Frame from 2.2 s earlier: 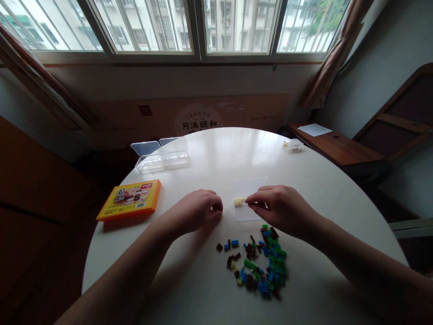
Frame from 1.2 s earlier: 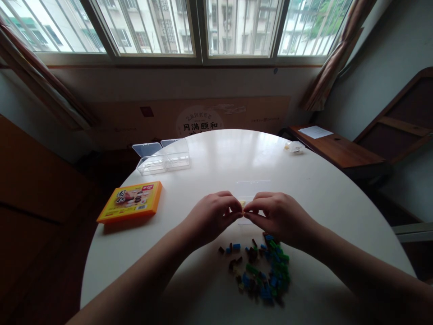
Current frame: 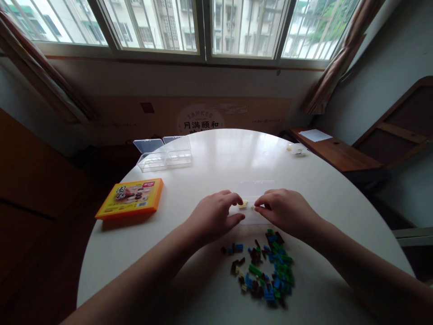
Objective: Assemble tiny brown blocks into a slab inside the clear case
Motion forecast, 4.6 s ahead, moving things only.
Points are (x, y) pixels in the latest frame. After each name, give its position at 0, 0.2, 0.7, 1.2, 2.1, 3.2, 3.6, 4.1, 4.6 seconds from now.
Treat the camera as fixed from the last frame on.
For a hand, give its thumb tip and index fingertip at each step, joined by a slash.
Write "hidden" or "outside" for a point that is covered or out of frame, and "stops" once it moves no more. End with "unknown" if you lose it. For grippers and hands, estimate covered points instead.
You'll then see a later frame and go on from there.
left hand: (243, 218)/(242, 208) (242, 217)/(239, 205) (242, 218)/(238, 206) (241, 219)/(238, 207) (234, 248)/(219, 245) (229, 271)/(223, 270) (213, 258)/(209, 260) (214, 226)/(210, 227) (215, 218)/(214, 223)
right hand: (257, 207)/(255, 209) (255, 206)/(254, 209) (252, 203)/(252, 207) (250, 202)/(250, 206) (269, 226)/(271, 234) (282, 243)/(292, 254) (280, 238)/(286, 249) (279, 227)/(289, 238) (277, 217)/(276, 225)

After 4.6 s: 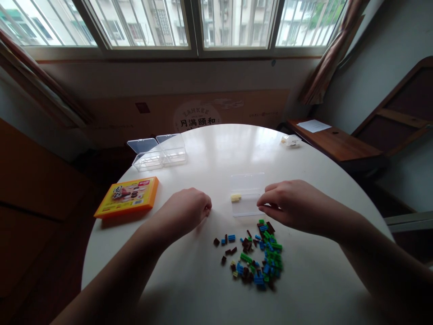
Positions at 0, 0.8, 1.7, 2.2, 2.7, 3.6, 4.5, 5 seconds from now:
tiny pale yellow block: hidden hidden (242, 209) (246, 200) (243, 199) (242, 199) hidden hidden
left hand: (208, 212)/(208, 217) (229, 204)/(232, 206) (238, 210)/(239, 211) (236, 214)/(228, 203) (236, 216)/(229, 204) (237, 217)/(229, 204) (229, 228)/(215, 224) (229, 245)/(214, 236)
right hand: (266, 208)/(266, 216) (250, 205)/(241, 205) (245, 210)/(243, 210) (249, 199)/(246, 202) (246, 198)/(244, 201) (245, 198)/(243, 201) (261, 222)/(258, 230) (269, 244)/(276, 263)

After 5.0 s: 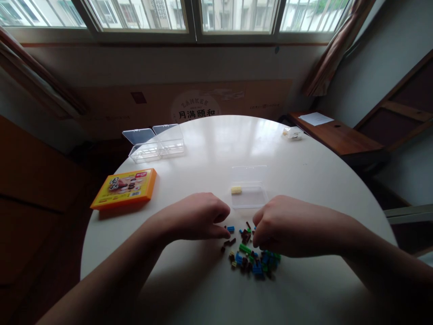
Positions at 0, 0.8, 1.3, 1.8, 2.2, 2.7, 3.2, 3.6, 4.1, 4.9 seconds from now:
left hand: (227, 236)/(212, 228) (229, 241)/(212, 232) (227, 237)/(211, 230) (228, 206)/(219, 206) (228, 204)/(225, 199) (230, 205)/(229, 190) (230, 208)/(230, 190) (232, 211)/(230, 193) (232, 211)/(230, 195) (225, 228)/(216, 224)
right hand: (267, 236)/(274, 253) (255, 255)/(262, 262) (253, 251)/(261, 257) (253, 196)/(250, 200) (248, 193)/(245, 195) (247, 193)/(245, 195) (245, 191)/(244, 193) (244, 191)/(243, 194) (244, 191)/(244, 194) (251, 195)/(250, 198)

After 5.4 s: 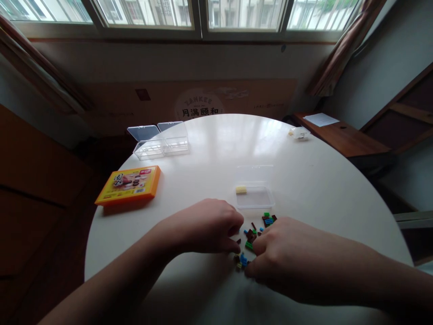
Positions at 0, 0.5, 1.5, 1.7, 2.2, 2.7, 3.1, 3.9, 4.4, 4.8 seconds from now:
tiny pale yellow block: (237, 257) (237, 257) (237, 257) (237, 257) (237, 257) (237, 257) (237, 257) (237, 257) (237, 257) (218, 201)
left hand: (232, 246)/(226, 240) (220, 256)/(220, 256) (211, 212)/(212, 215) (209, 211)/(211, 214) (217, 206)/(217, 212) (217, 204)/(215, 208) (217, 201)/(220, 202) (220, 203)/(225, 206) (216, 201)/(220, 203) (217, 203)/(222, 208)
right hand: (264, 268)/(271, 282) (254, 285)/(263, 299) (259, 192)/(254, 195) (256, 194)/(252, 196) (256, 190)/(251, 192) (265, 193)/(252, 195) (262, 194)/(248, 196) (256, 189)/(246, 188) (260, 186)/(249, 187) (265, 186)/(252, 187)

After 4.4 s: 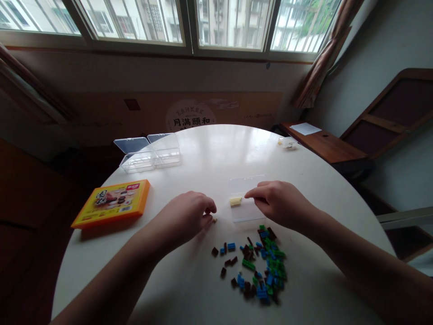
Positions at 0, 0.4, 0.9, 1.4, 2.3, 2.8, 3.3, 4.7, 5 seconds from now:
tiny pale yellow block: (214, 218) (213, 216) (223, 209) (239, 213) (240, 215) (245, 207) (243, 203) stops
left hand: (211, 217)/(215, 218) (212, 219)/(217, 223) (223, 210)/(224, 212) (235, 209)/(240, 205) (229, 214)/(236, 211) stops
right hand: (256, 198)/(244, 200) (260, 199)/(247, 200) (261, 197)/(247, 197) (256, 200)/(244, 203) (253, 212)/(237, 216) (258, 205)/(244, 208) (254, 203)/(240, 205) stops

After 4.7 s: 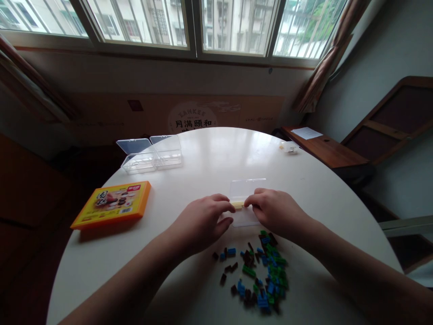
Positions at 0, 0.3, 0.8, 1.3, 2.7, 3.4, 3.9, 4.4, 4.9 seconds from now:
tiny pale yellow block: hidden hidden hidden hidden (248, 232) (254, 225) (255, 226) (252, 222) (250, 220)
left hand: (231, 220)/(236, 215) (230, 220)/(236, 215) (227, 223)/(236, 214) (235, 263)/(247, 274) (241, 252)/(246, 259) (250, 223)/(250, 227) (249, 227)/(254, 230) (248, 223)/(255, 224) (244, 226)/(255, 224)
right hand: (253, 205)/(245, 208) (253, 206)/(244, 208) (265, 209)/(250, 210) (280, 253)/(276, 274) (255, 238)/(249, 238) (257, 230)/(251, 224) (258, 233)/(254, 231) (255, 223)/(251, 228) (255, 222)/(248, 225)

